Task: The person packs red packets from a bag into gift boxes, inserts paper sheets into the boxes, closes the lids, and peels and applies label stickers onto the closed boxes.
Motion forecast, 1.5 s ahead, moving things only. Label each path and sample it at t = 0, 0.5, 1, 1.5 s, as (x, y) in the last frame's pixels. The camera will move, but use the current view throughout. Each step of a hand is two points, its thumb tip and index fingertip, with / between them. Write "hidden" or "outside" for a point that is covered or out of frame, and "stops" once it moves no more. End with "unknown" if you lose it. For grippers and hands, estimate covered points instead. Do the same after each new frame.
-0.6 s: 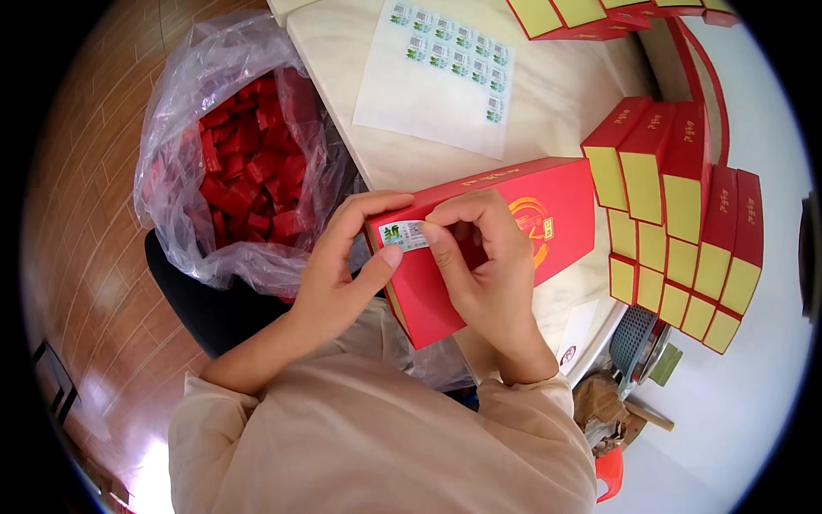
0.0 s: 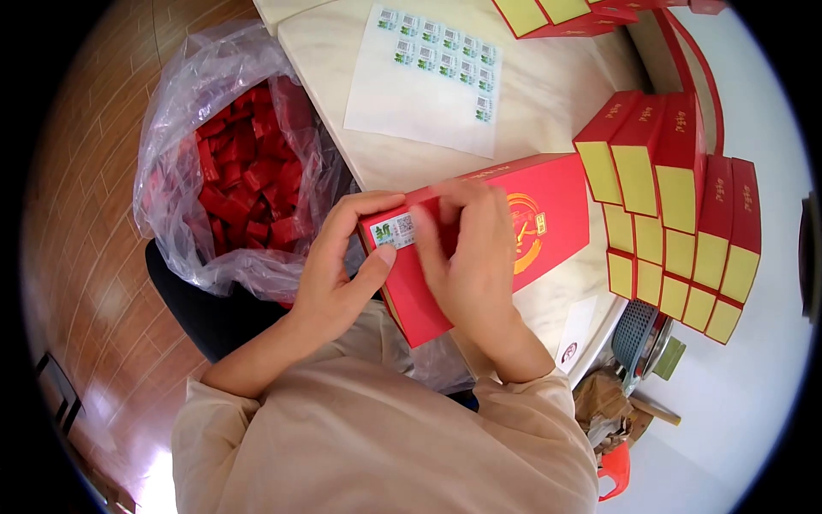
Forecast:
red gift box with gold emblem: (475, 242) (473, 253) (483, 242) (578, 328)
white and green QR label sticker: (394, 231) (402, 231) (399, 219) (591, 297)
left hand: (391, 248)/(393, 202) (404, 195)/(413, 200) (342, 221)/(372, 206) (492, 364)/(515, 268)
right hand: (422, 216)/(431, 196) (458, 190)/(462, 181) (398, 320)/(440, 266) (479, 338)/(574, 401)

